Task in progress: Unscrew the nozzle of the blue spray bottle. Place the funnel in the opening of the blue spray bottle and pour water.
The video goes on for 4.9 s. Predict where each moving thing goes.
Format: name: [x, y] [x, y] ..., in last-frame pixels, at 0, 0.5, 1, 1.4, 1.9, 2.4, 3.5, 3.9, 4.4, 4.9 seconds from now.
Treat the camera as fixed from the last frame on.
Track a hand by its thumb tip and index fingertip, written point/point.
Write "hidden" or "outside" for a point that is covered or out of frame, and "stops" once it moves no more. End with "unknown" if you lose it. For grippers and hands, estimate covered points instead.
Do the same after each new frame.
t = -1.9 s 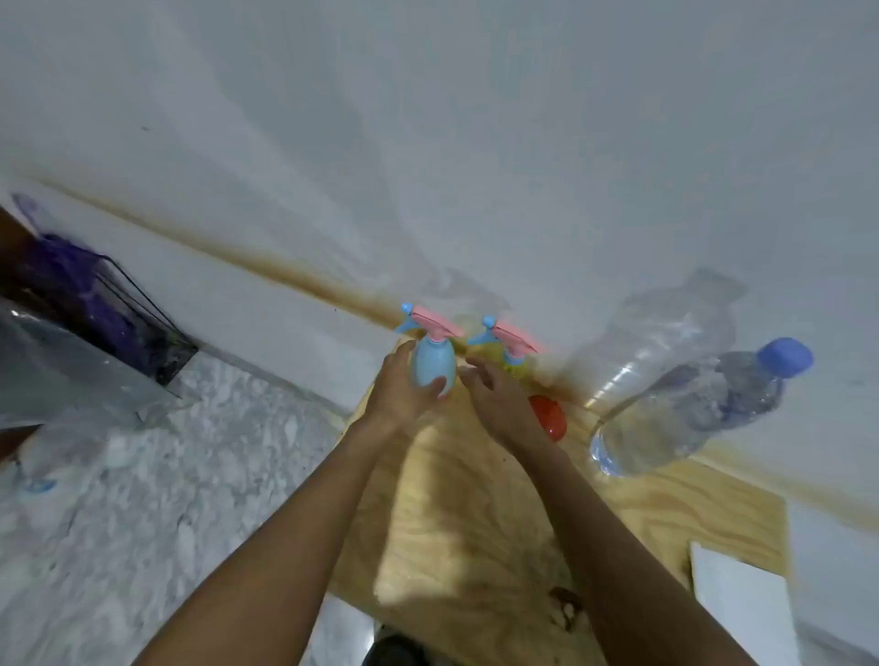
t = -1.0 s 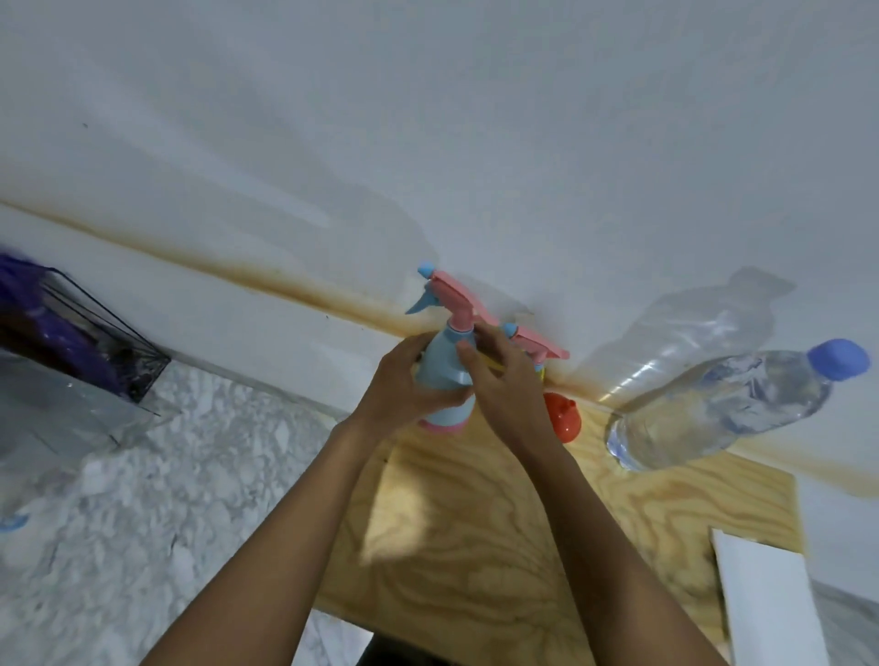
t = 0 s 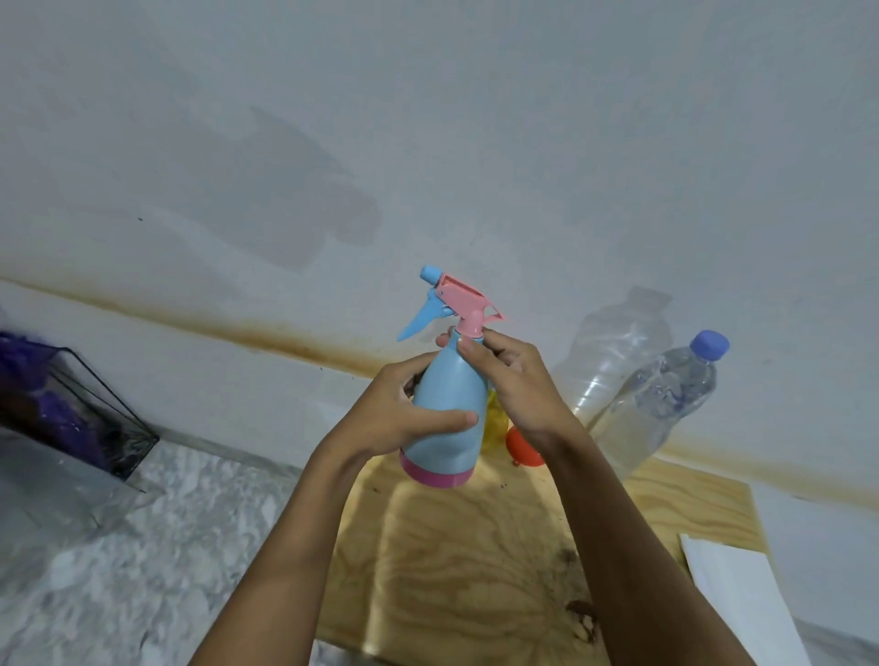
light blue spray bottle body: [448, 415] [449, 414] [448, 409] [448, 410] [456, 414] [463, 437] [474, 505] stops
pink and blue spray nozzle with tube: [460, 301] [474, 310] [477, 300] [466, 299] [471, 312] [634, 300] [524, 478] stops
red funnel: [523, 446] [523, 446] [523, 446] [523, 446] [523, 446] [523, 446] [523, 446] [523, 446] [527, 439] [536, 431]
left hand: [474, 412]/[470, 365] [479, 409]/[472, 363] [481, 407]/[469, 361] [486, 407]/[461, 354] [494, 414]/[468, 363] [494, 456]/[469, 403] [505, 509]/[481, 468] stops
right hand: [459, 338]/[445, 337] [458, 339]/[463, 331] [458, 328]/[456, 322] [452, 330]/[463, 322] [461, 343]/[473, 326] [614, 325]/[617, 298] [522, 492]/[529, 503] [526, 490]/[543, 489] [530, 432]/[538, 420] [549, 421]/[553, 418]

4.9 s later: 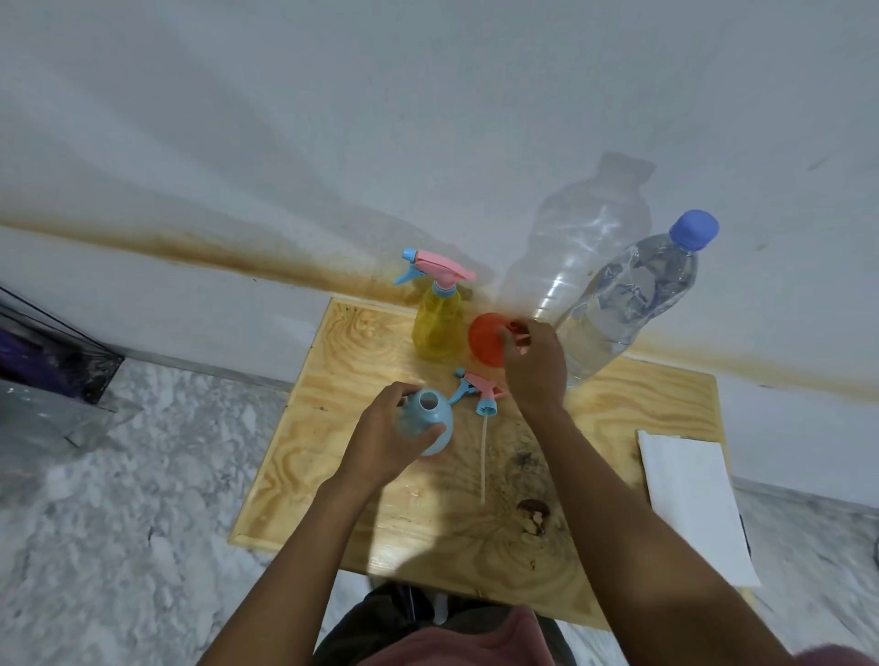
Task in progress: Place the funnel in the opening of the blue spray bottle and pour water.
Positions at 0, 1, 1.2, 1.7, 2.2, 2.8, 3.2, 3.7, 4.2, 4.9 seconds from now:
red funnel: [490, 339] [446, 372] [446, 371] [436, 383] [434, 390] stops
large clear water bottle: [625, 302] [625, 302] [625, 302] [625, 302] [625, 302] [625, 302] [625, 302] [647, 311] [655, 308] [666, 399]
blue bottle cap: [695, 229] [695, 229] [695, 229] [695, 229] [695, 229] [695, 229] [695, 229] [688, 228] [685, 232] [692, 326]
left hand: [444, 427]/[426, 392] [423, 354]/[415, 342] [419, 354]/[412, 340] [413, 366]/[401, 346] [410, 368]/[400, 359] [406, 372]/[400, 363] [477, 318]/[460, 293] [666, 304]/[633, 247] [667, 302]/[646, 249] [671, 398]/[638, 327]
right hand: [505, 327]/[511, 323] [478, 346]/[478, 315] [483, 353]/[480, 330] [468, 362]/[463, 364] [462, 369]/[456, 373] [471, 376]/[466, 364] [600, 378]/[624, 361] [616, 326]/[650, 291] [609, 318]/[646, 294] [620, 404]/[655, 368]

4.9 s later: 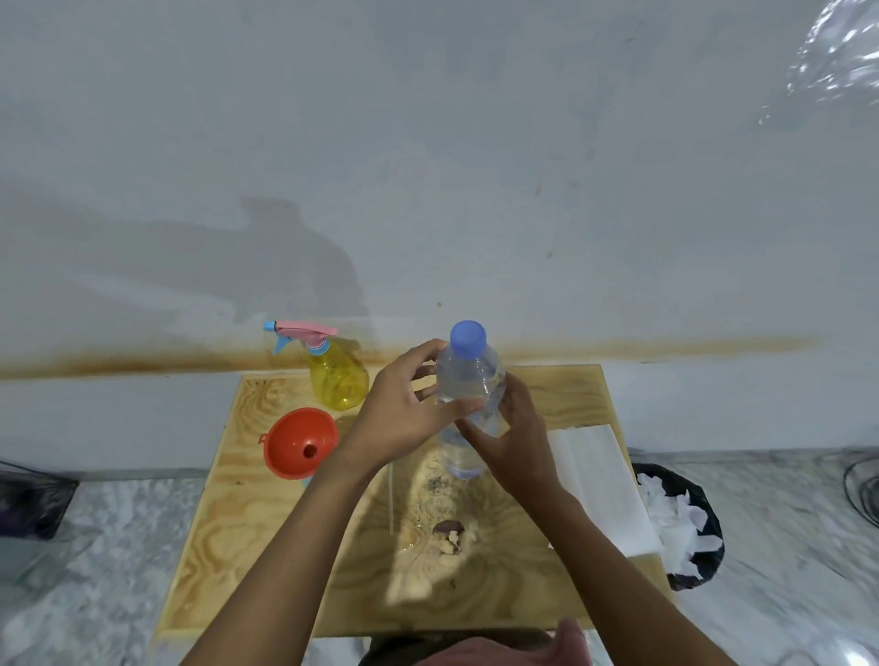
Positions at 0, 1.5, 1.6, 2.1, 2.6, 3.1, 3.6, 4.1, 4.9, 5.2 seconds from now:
large clear water bottle: [468, 402] [482, 446] [484, 446] [482, 443] [479, 440] [480, 441] [482, 434] [486, 430] [483, 424] [485, 416]
blue bottle cap: [468, 338] [488, 356] [487, 359] [487, 356] [486, 352] [486, 355] [539, 374] [515, 492] stops
left hand: [478, 400]/[453, 346] [499, 401]/[490, 367] [502, 399]/[490, 358] [505, 398]/[486, 350] [499, 399]/[487, 357] [507, 401]/[480, 346] [499, 399]/[483, 349] [499, 400]/[485, 359] [497, 393]/[488, 351] [481, 398]/[474, 350]
right hand: [454, 415]/[486, 375] [467, 355]/[480, 345] [472, 364]/[472, 346] [467, 360]/[480, 335] [458, 357]/[479, 333] [466, 371]/[464, 324] [529, 385]/[526, 345] [508, 496]/[509, 480] [463, 423]/[499, 355] [452, 424]/[498, 352]

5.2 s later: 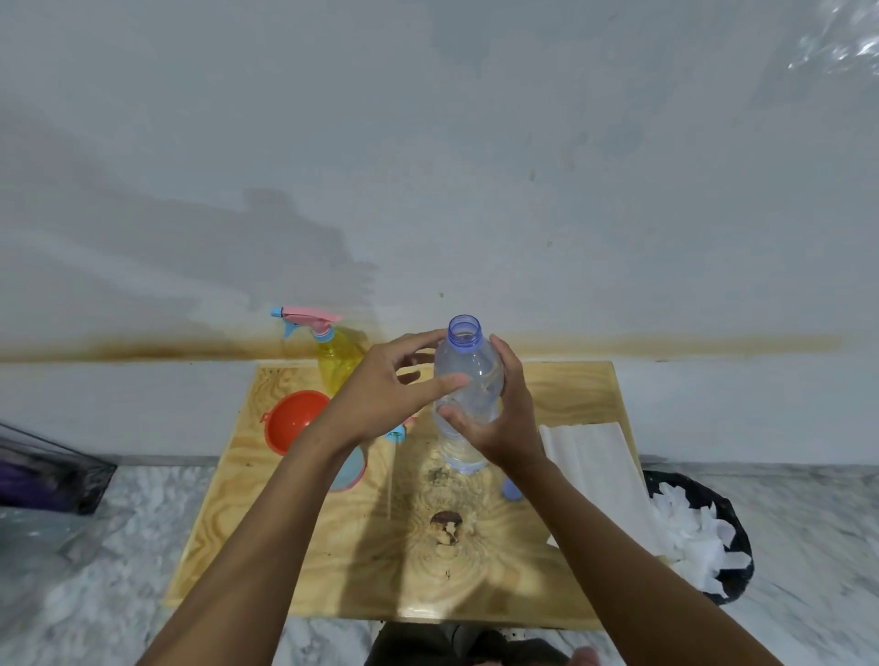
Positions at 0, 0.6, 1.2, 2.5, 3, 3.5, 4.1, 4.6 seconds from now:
large clear water bottle: [467, 394] [451, 383] [396, 447] [393, 507] [398, 507] [403, 508] [404, 511] [410, 511]
left hand: [464, 376]/[461, 331] [433, 358]/[425, 314] [276, 399]/[269, 382] [274, 411]/[281, 401] stops
right hand: [439, 404]/[489, 336] [422, 373]/[463, 309] [345, 415]/[361, 339] [329, 465]/[323, 406] [325, 461]/[330, 406] [327, 460]/[334, 406] [322, 459]/[331, 408] [329, 457]/[335, 407]

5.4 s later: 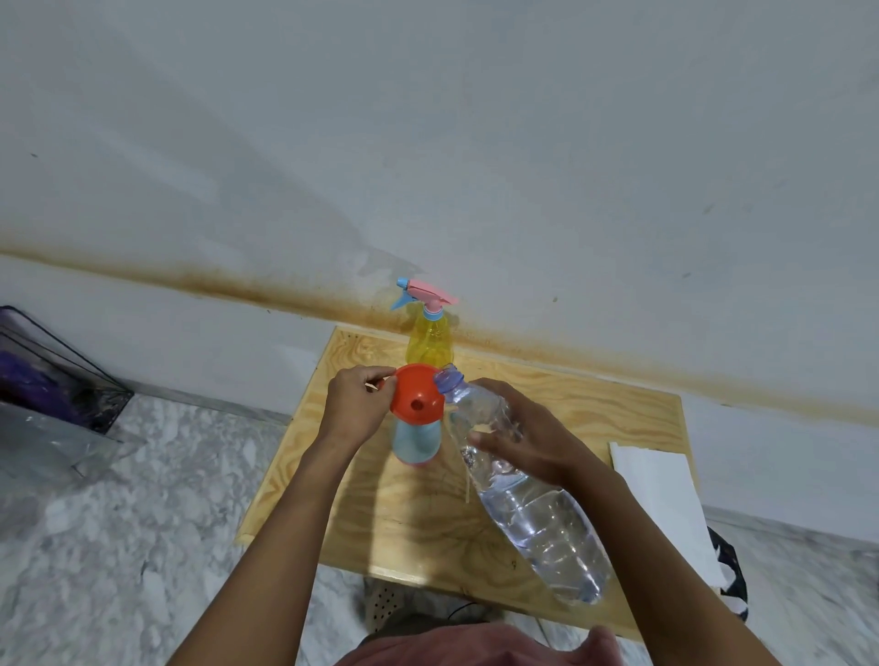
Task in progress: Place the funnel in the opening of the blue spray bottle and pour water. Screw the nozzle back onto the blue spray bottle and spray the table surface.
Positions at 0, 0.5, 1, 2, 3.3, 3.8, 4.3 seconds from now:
red funnel: [416, 393] [420, 393] [419, 393] [420, 394] [451, 396] [503, 450] [483, 464]
large clear water bottle: [522, 488] [550, 394] [560, 370] stops
left hand: [391, 377]/[394, 368] [390, 377]/[394, 368] [390, 378]/[392, 369] [391, 381]/[397, 373] [429, 427]/[420, 398] stops
right hand: [468, 433]/[468, 380] [546, 360]/[588, 317] [550, 345]/[599, 311] [443, 390]/[449, 386] [480, 396]/[480, 385] [526, 470]/[526, 461] [536, 493]/[536, 477]

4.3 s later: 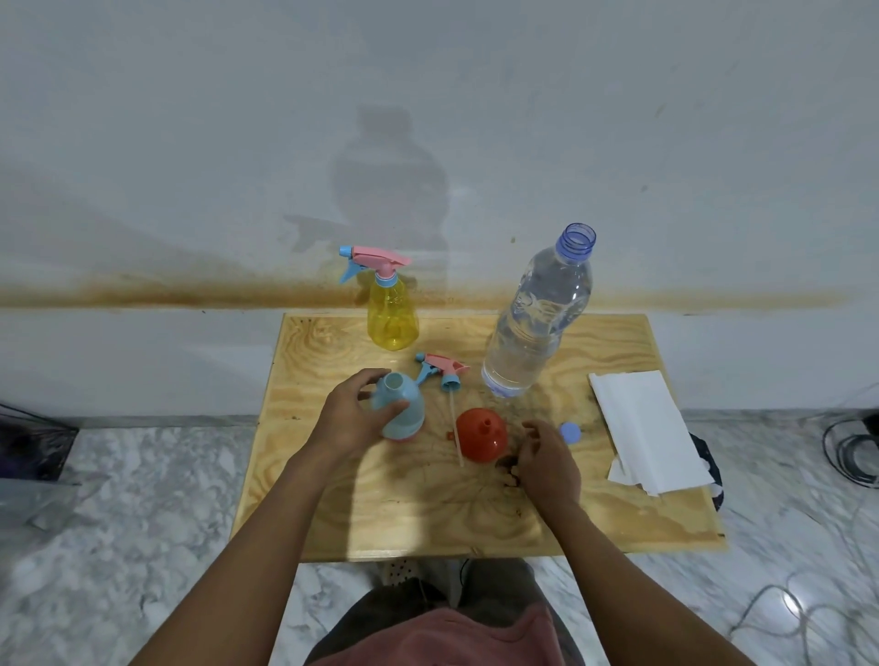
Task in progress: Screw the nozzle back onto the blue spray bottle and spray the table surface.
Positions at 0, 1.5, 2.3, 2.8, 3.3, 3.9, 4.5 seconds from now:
light blue spray bottle body: [398, 406] [394, 399] [370, 395] [367, 397] [368, 381] [366, 371] [358, 362]
pink and blue spray nozzle with tube: [442, 365] [435, 352] [421, 226] [411, 243] [361, 285] [353, 268] [345, 251]
left hand: [408, 400]/[394, 373] [417, 418]/[393, 374] [398, 405]/[367, 363] [392, 402]/[374, 358] [396, 376]/[377, 346] [399, 363]/[377, 318] [391, 353]/[370, 306]
right hand: [527, 440]/[523, 425] [442, 370]/[450, 370] [421, 258]/[415, 234] [406, 266]/[404, 246] [365, 317]/[365, 291] [365, 301]/[355, 294] [362, 293]/[353, 283]

